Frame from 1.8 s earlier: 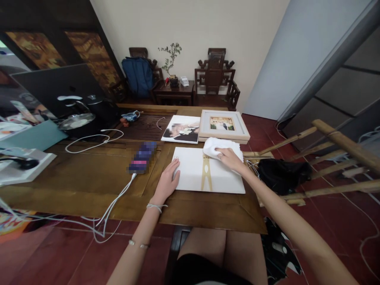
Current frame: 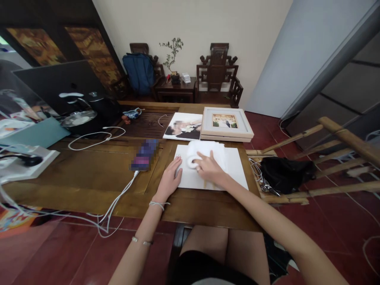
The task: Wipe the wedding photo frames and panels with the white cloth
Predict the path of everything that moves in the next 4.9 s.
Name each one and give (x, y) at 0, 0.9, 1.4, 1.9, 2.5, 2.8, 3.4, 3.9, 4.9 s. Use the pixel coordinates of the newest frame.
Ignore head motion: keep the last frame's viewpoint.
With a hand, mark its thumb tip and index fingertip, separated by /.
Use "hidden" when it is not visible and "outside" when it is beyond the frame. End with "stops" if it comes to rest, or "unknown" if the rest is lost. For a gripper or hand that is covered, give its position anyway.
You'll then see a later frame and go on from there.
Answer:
white cloth: (205, 154) (204, 158) (193, 183) (203, 147) (218, 146) (237, 169) (230, 149) (240, 183) (240, 183)
left hand: (182, 169)/(185, 160) (182, 169)/(185, 159) (161, 160)/(171, 151) (184, 170)/(188, 161) stops
right hand: (198, 167)/(192, 164) (197, 172)/(191, 168) (186, 204)/(180, 207) (194, 156)/(187, 155) (215, 147)/(208, 145) (237, 180)/(229, 179) (230, 153)/(223, 153) (242, 198)/(232, 199) (242, 199)/(231, 201)

